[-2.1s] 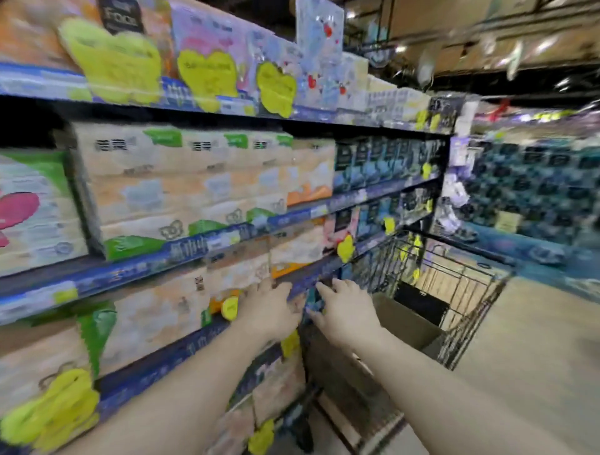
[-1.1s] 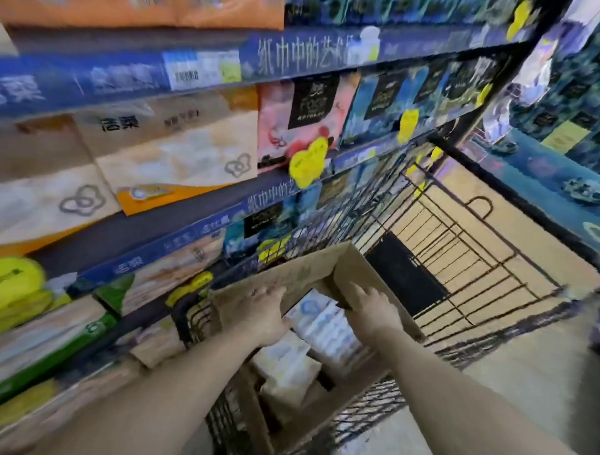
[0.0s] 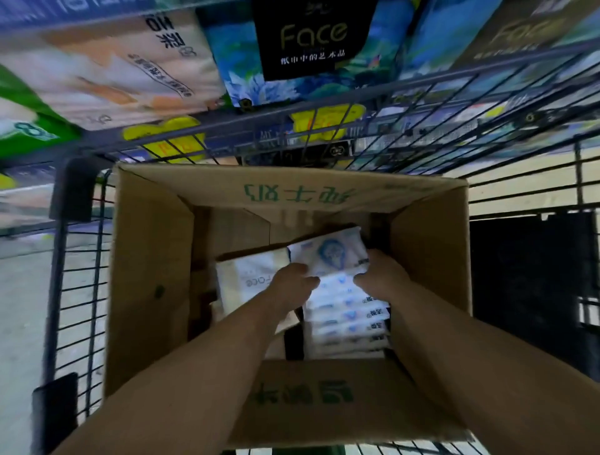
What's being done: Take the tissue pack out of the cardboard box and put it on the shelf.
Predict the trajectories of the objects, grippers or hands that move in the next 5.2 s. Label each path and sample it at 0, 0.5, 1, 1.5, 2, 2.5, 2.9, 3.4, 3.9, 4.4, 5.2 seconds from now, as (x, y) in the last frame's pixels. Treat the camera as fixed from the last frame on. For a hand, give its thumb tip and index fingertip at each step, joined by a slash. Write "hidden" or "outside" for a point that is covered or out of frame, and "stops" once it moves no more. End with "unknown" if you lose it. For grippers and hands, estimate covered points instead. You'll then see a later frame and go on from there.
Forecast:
white tissue packs with blue droplet: (330, 255) (320, 287) outside hidden hidden hidden hidden hidden hidden hidden hidden
left hand: (323, 303)/(315, 278) (291, 299)/(263, 275) outside unknown
right hand: (360, 274)/(363, 263) (335, 306)/(350, 292) outside unknown

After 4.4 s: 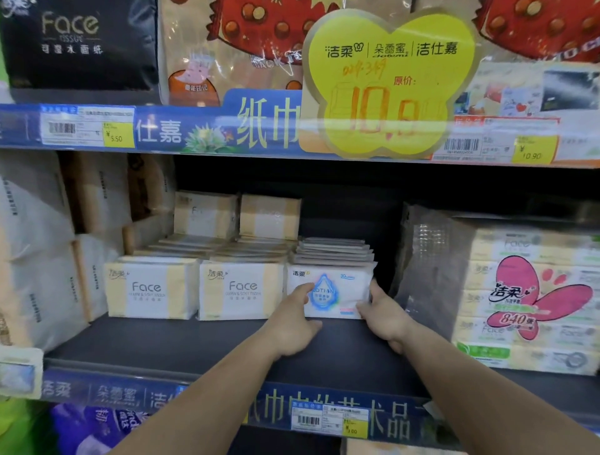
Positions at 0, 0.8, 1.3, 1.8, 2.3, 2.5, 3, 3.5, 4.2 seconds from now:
white tissue packs with blue droplet: (328, 291) (333, 277) stops
left hand: (321, 320)/(314, 280) (480, 404)/(439, 359) unknown
right hand: (357, 305)/(360, 276) (507, 404)/(500, 354) unknown

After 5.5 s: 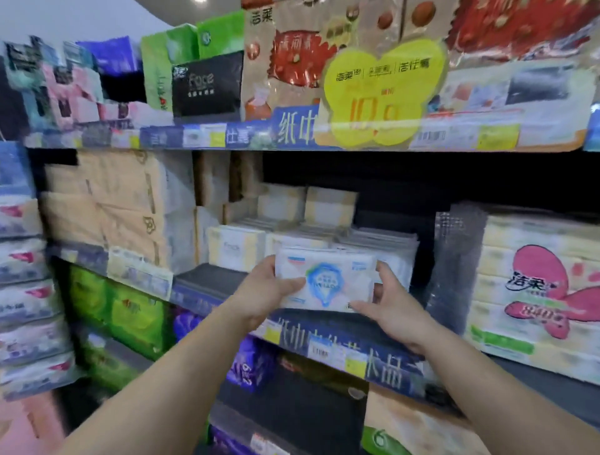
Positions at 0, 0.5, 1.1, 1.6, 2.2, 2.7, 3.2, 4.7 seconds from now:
white tissue packs with blue droplet: (326, 280) (350, 283) (347, 270) (365, 277) stops
left hand: (305, 283)/(301, 267) (327, 275)/(325, 252) (333, 265)/(331, 255) (329, 282)/(322, 270) (338, 282)/(331, 273) outside unknown
right hand: (348, 303)/(357, 264) (354, 305)/(363, 291) (350, 264)/(394, 244) (389, 295)/(396, 283) (380, 286)/(411, 279) outside unknown

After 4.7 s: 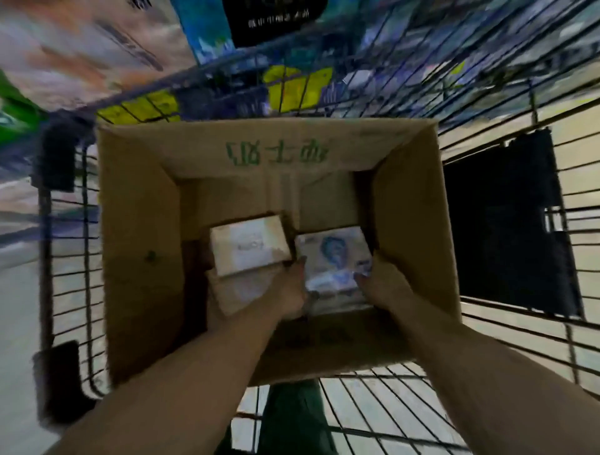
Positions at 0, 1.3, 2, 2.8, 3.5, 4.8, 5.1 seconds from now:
white tissue packs with blue droplet: (333, 257) (215, 240) hidden hidden hidden hidden hidden
left hand: (322, 290)/(305, 266) (185, 261)/(176, 213) unknown
right hand: (355, 273)/(368, 265) (261, 238)/(274, 242) unknown

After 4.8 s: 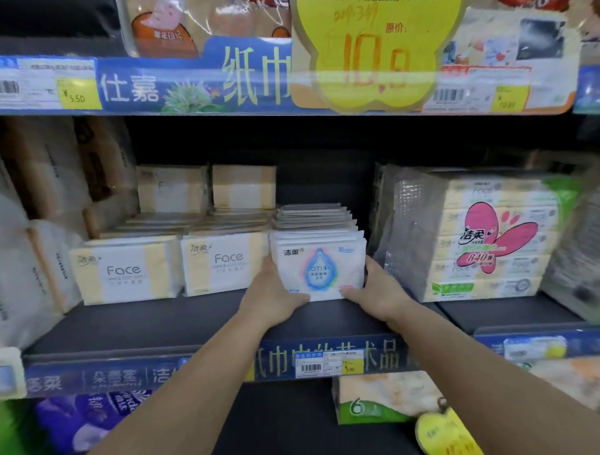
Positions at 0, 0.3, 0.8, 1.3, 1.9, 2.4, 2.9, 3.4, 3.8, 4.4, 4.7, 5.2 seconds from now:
left hand: (306, 296)/(279, 262) (352, 304)/(309, 259) outside outside outside outside outside outside outside outside outside outside
right hand: (337, 292)/(352, 261) (384, 308)/(399, 264) outside outside outside outside outside outside outside outside outside outside/(488, 436)

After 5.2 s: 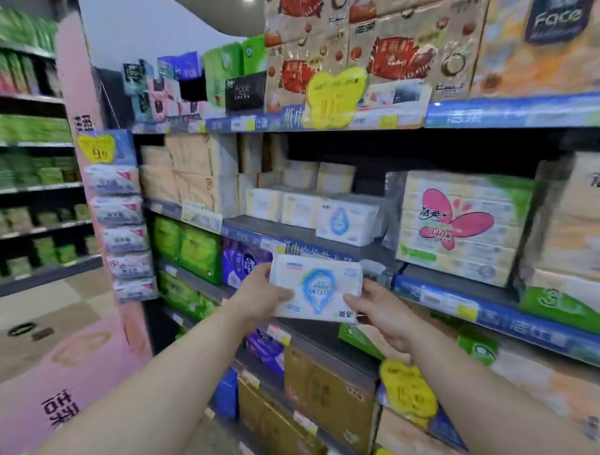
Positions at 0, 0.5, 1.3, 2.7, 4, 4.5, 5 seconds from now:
white tissue packs with blue droplet: (316, 288) (326, 222) (328, 216) (349, 236) hidden hidden hidden
left hand: (293, 295)/(282, 274) (304, 216)/(306, 208) (325, 204)/(332, 171) (318, 237)/(329, 233) unknown
right hand: (342, 297)/(339, 284) (338, 226)/(339, 220) (330, 207)/(334, 202) (344, 245)/(355, 244) unknown

